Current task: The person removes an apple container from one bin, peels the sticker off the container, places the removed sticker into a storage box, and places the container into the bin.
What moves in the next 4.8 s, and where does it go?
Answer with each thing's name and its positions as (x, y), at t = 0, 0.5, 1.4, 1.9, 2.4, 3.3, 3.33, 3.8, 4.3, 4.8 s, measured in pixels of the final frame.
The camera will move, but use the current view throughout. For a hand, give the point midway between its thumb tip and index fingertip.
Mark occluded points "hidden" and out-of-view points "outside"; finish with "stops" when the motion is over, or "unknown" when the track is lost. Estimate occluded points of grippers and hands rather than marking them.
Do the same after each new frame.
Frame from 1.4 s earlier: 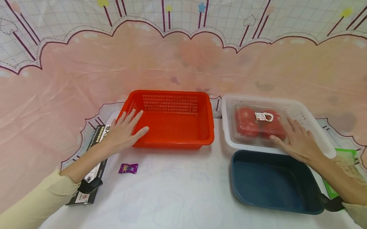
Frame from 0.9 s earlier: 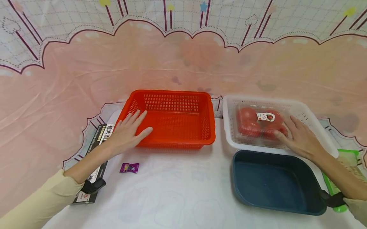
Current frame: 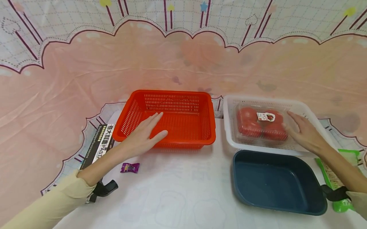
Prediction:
left hand: (161, 123) (170, 118) (220, 124) (232, 123) (237, 123) (231, 125) stops
right hand: (281, 118) (284, 113) (285, 107) (285, 105) (284, 104) (280, 113) (280, 114) (281, 117) (288, 109) (289, 104)

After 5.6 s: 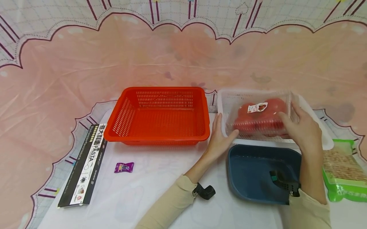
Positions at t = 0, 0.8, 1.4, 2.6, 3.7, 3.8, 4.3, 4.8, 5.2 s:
clear plastic container of red fruit: (260, 115) (262, 114) (262, 113) (262, 104) (240, 111) (240, 111) (242, 128) (209, 150) (193, 170)
white fruit label sticker: (257, 107) (260, 106) (262, 105) (263, 96) (243, 101) (243, 102) (242, 118) (209, 139) (191, 158)
left hand: (225, 120) (225, 120) (225, 121) (221, 107) (200, 98) (200, 97) (197, 111) (165, 133) (152, 154)
right hand: (283, 105) (289, 108) (292, 109) (298, 104) (277, 107) (277, 107) (274, 108) (242, 126) (223, 143)

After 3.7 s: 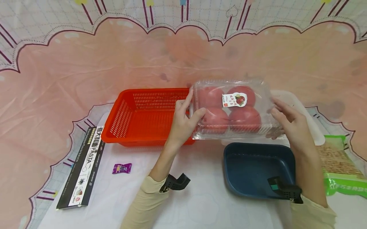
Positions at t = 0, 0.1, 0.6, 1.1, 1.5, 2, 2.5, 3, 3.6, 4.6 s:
clear plastic container of red fruit: (232, 109) (232, 109) (234, 125) (203, 147) (188, 167) (173, 178) (172, 181) stops
white fruit label sticker: (235, 100) (234, 100) (234, 116) (201, 136) (185, 155) (174, 168) (172, 173) (169, 171) (163, 174) (163, 174)
left hand: (194, 97) (194, 97) (191, 110) (161, 132) (149, 153) (142, 161) (143, 165) (144, 165) (146, 159) (146, 159)
right hand: (268, 105) (268, 105) (265, 106) (235, 123) (217, 141) (203, 157) (197, 161) (195, 161) (160, 170) (157, 177)

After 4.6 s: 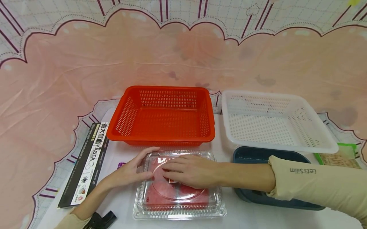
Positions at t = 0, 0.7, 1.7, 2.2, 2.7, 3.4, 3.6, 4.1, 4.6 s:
white fruit label sticker: (174, 181) (174, 181) (174, 180) (176, 179) (182, 178) (185, 176) (185, 176) (191, 177) (235, 176)
right hand: (165, 180) (170, 182) (168, 178) (170, 179) (176, 179) (174, 171) (175, 172) (180, 175) (220, 173)

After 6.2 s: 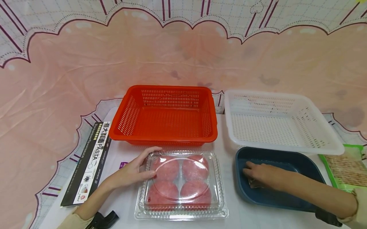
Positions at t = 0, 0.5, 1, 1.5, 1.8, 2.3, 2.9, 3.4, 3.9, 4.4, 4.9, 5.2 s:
clear plastic container of red fruit: (181, 183) (181, 183) (181, 183) (181, 183) (181, 183) (181, 183) (181, 183) (181, 183) (181, 184) (182, 179) (188, 159) (188, 159)
left hand: (155, 160) (156, 160) (155, 159) (155, 160) (155, 159) (156, 160) (153, 160) (149, 166) (148, 173) (149, 164) (148, 162) (152, 163)
right hand: (244, 185) (247, 185) (253, 183) (258, 182) (261, 181) (252, 168) (210, 160) (206, 168) (206, 173) (212, 169) (224, 165) (221, 164)

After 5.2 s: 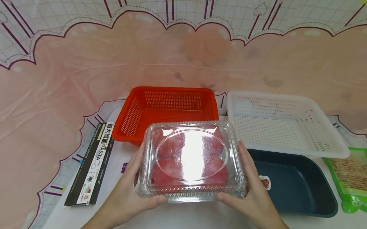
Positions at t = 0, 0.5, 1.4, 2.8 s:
clear plastic container of red fruit: (191, 160) (188, 161) (185, 144) (171, 113)
left hand: (154, 164) (151, 163) (153, 146) (153, 114)
right hand: (223, 165) (220, 168) (215, 147) (185, 115)

